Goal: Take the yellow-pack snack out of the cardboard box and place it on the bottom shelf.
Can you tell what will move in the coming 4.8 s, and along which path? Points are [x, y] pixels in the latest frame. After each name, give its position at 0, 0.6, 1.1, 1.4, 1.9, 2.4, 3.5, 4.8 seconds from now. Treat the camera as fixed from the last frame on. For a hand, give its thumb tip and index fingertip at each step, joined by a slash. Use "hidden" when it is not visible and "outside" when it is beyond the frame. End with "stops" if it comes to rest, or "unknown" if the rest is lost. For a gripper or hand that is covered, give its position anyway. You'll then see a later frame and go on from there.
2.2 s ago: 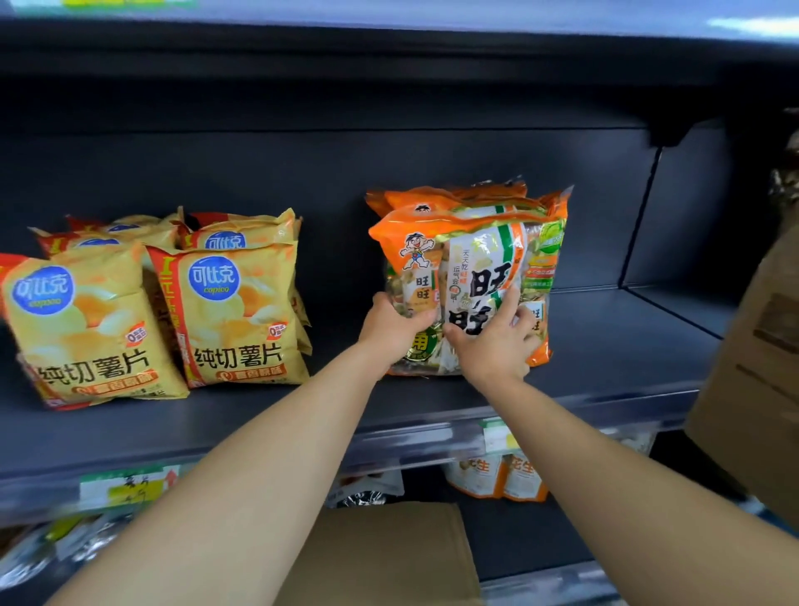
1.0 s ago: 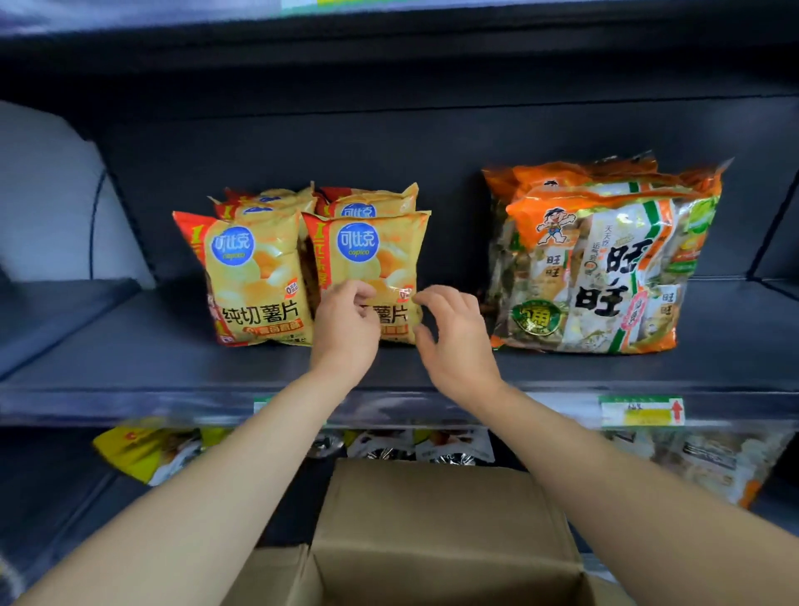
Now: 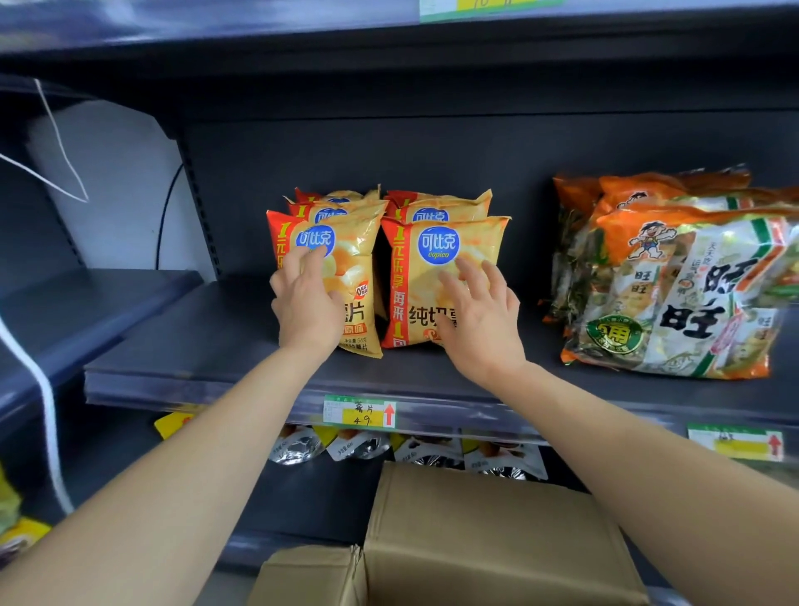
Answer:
red rice cracker bag: hidden outside outside outside outside outside [239, 13] [241, 15]
left hand: [329, 288]/[322, 247] [407, 218]/[443, 204] outside unknown
right hand: [441, 312]/[440, 272] [520, 232]/[458, 221] outside outside outside outside outside outside

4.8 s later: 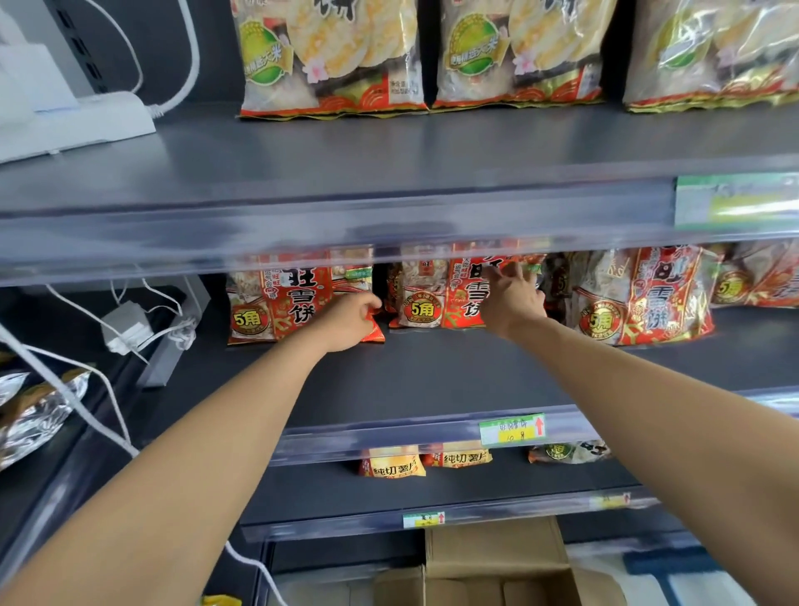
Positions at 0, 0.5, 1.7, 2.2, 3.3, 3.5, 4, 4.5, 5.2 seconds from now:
red rice cracker bag: [467, 285] [465, 289] [489, 289] stops
red rice cracker bag: [643, 295] [643, 295] [656, 288] [658, 283] [672, 281] [676, 281] [658, 268] [669, 277] [669, 277]
left hand: [367, 319]/[381, 301] [414, 300]/[409, 254] [613, 338]/[619, 300] [612, 334]/[614, 299] [647, 326]/[657, 274] [652, 332]/[663, 290] [631, 320]/[643, 301] [656, 325]/[657, 301] [736, 383]/[740, 352]
right hand: [500, 303]/[483, 271] [506, 290]/[485, 255] [677, 340]/[649, 314] [684, 325]/[648, 301] [784, 290]/[777, 241] [755, 304]/[728, 273] [748, 317]/[716, 297] [765, 319]/[731, 305] outside/[754, 356]

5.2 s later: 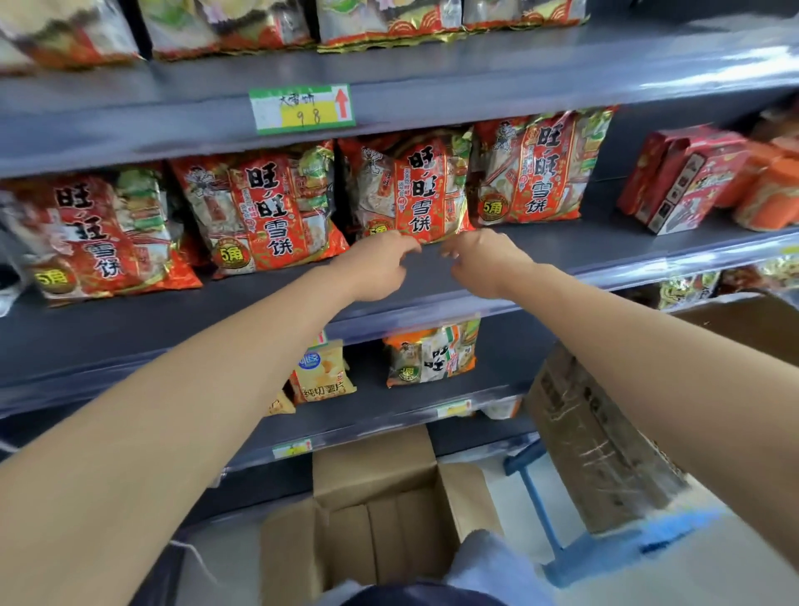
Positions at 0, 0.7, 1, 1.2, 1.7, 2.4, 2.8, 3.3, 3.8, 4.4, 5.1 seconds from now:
large silver and gold snow cracker bag: [390, 20] [390, 20] [390, 20] outside outside outside stops
left hand: [402, 263]/[420, 242] [276, 37]/[314, 33] outside outside [357, 18]/outside [291, 20]/[299, 4] [148, 6]/outside [98, 36]/[101, 22] [95, 8]/[104, 10] outside outside
right hand: [457, 259]/[439, 246] [387, 25]/[368, 12] outside [420, 3]/outside [419, 18]/outside outside/[445, 2] outside [198, 28]/outside outside outside outside

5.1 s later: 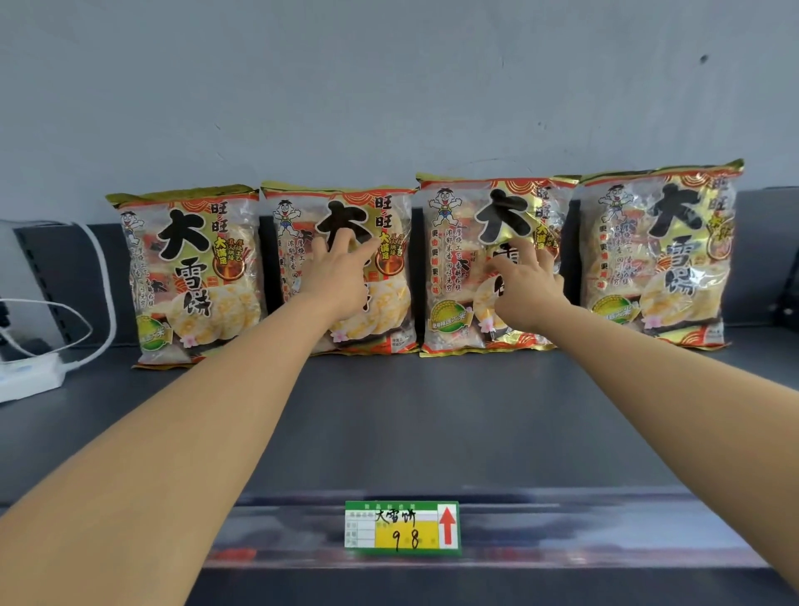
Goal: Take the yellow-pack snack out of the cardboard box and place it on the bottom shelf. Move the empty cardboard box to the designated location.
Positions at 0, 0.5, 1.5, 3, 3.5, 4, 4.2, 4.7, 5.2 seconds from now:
left hand: [347, 279]/[374, 230] [395, 291]/[414, 249] [496, 332]/[513, 313] outside outside outside outside unknown
right hand: [508, 296]/[488, 262] [551, 298]/[527, 272] [571, 323]/[540, 312] outside outside unknown

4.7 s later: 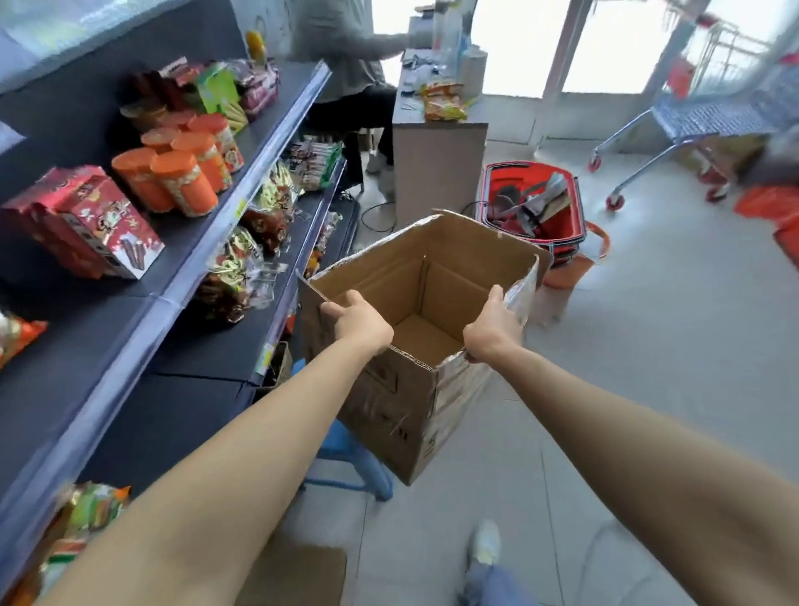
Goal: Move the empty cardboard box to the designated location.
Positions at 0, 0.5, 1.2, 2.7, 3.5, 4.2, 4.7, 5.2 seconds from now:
large worn cardboard box: [422, 331] [635, 275] [797, 230] outside outside outside stops
left hand: [366, 338]/[347, 293] [596, 254]/[582, 225] [784, 167]/[778, 179] outside outside outside outside outside
right hand: [481, 337]/[497, 285] [721, 272]/[739, 241] outside outside outside outside outside outside

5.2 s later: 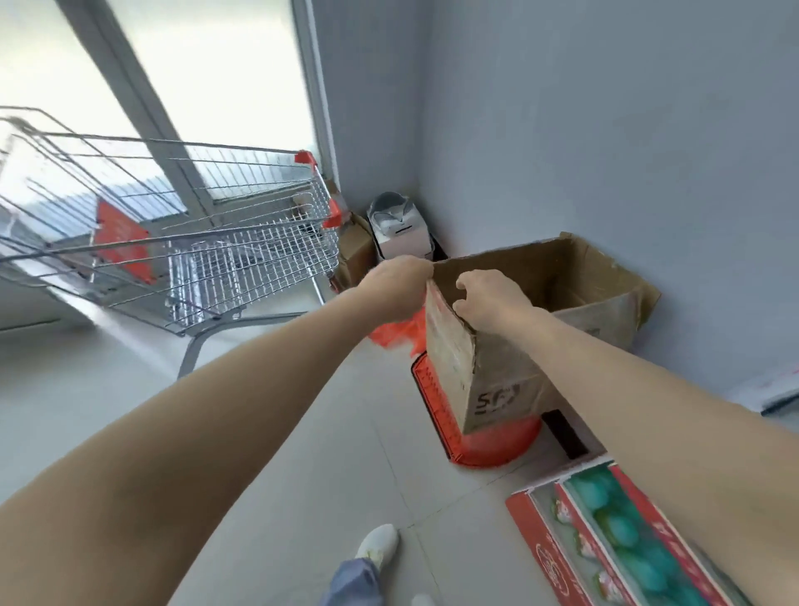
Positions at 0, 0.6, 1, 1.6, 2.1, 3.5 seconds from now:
left hand: [410, 286]/[420, 288] outside unknown
right hand: [460, 297]/[459, 290] outside unknown

